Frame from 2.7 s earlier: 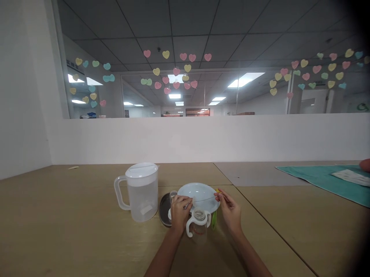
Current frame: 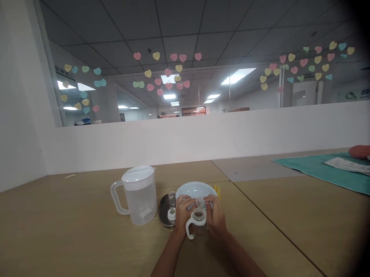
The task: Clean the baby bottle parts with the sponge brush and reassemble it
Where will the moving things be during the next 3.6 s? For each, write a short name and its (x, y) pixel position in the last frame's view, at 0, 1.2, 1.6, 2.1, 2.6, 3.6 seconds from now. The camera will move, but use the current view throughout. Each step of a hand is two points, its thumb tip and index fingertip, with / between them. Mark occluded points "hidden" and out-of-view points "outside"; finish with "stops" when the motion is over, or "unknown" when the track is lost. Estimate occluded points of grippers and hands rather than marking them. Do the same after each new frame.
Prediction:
clear bottle straw with disc top: (195, 203) hidden (189, 178) (196, 192) (199, 217) hidden
left hand: (197, 203)/(199, 200) (194, 204)/(195, 205) (191, 173)/(191, 173) (197, 188)/(198, 187) (191, 207)/(196, 201) (197, 202)/(199, 200)
right hand: (208, 203)/(205, 202) (216, 195)/(214, 196) (218, 195)/(216, 196) (217, 196)/(215, 197) (215, 197)/(213, 198) (206, 198)/(197, 190)

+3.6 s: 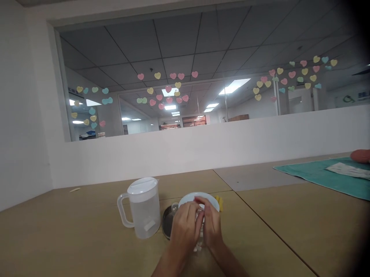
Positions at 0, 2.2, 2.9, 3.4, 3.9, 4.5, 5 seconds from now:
left hand: (199, 211)/(200, 210) (203, 222)/(203, 215) (197, 229)/(199, 220) (205, 236)/(198, 219) (207, 235)/(198, 226) (205, 233)/(200, 219) (206, 232)/(194, 211)
right hand: (207, 207)/(199, 200) (217, 200)/(217, 222) (211, 227)/(207, 225) (209, 231)/(207, 219) (211, 232)/(208, 225) (204, 226)/(205, 213) (203, 227)/(203, 220)

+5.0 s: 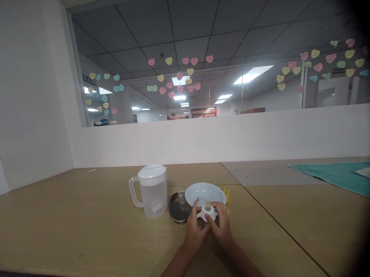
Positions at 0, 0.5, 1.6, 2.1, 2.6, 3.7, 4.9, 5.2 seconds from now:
clear dome bottle cap: (182, 197) (182, 197) (182, 188) (201, 197) (209, 202) (206, 202) (207, 204) (209, 204)
left hand: (211, 219)/(199, 199) (200, 219)/(192, 200) (185, 190)/(178, 183) (202, 198)/(197, 188) (211, 209)/(207, 195) (206, 210)/(202, 196) (210, 220)/(202, 199) (213, 220)/(207, 204)

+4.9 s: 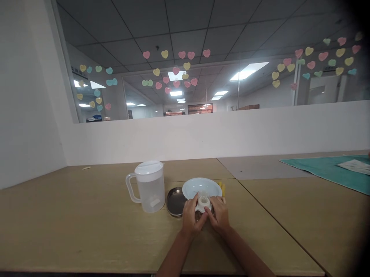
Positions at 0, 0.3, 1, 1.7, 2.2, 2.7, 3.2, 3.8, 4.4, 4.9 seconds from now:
white collar with nipple: (203, 202) (205, 204) (207, 204) (209, 207) (211, 208) (207, 204) stops
clear dome bottle cap: (203, 198) (206, 198) (209, 198) (214, 199) (218, 199) (220, 188) hidden hidden hidden hidden
left hand: (206, 213)/(199, 193) (210, 213)/(204, 198) (211, 213)/(205, 197) (214, 217)/(207, 199) (216, 220)/(210, 201) (212, 215)/(203, 198) (211, 214)/(206, 202) stops
right hand: (207, 206)/(207, 204) (210, 204)/(208, 202) (213, 204)/(211, 194) (218, 207)/(218, 193) (223, 209)/(220, 195) (222, 194)/(226, 186) (215, 196)/(214, 187) (214, 197)/(207, 190) (215, 200)/(209, 197) (209, 206)/(208, 199)

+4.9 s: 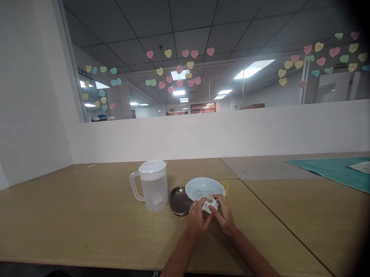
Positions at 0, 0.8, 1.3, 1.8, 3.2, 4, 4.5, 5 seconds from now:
white collar with nipple: (210, 204) (209, 203) (210, 204) (211, 202) (232, 183) (227, 185) (216, 189) (225, 188)
right hand: (212, 206)/(211, 199) (218, 200)/(213, 193) (218, 200)/(217, 192) (212, 204)/(211, 196) (231, 183)/(230, 181) (225, 186)/(228, 180) (215, 187)/(213, 188) (221, 186)/(223, 185)

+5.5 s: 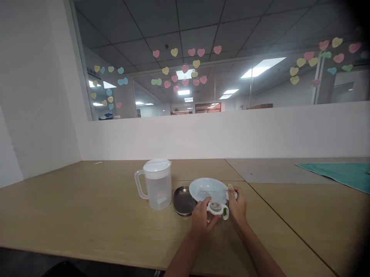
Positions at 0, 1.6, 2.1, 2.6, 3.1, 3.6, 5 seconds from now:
clear plastic pitcher with lid: (158, 185) (158, 185) (158, 185) (158, 185) (158, 185) (158, 185) (185, 183)
white collar with nipple: (233, 193) (232, 199) (230, 195) (229, 195) (221, 196) hidden hidden
left hand: (219, 216)/(212, 199) (218, 216)/(211, 199) (218, 216)/(212, 199) (218, 216)/(211, 198) (213, 211)/(204, 194) (146, 188)/(131, 188) (181, 159)/(176, 167)
right hand: (230, 188)/(230, 190) (237, 190)/(234, 192) (224, 188)/(224, 186) (229, 191)/(228, 187) (222, 189)/(221, 193) (221, 190)/(219, 196) (236, 193)/(230, 197)

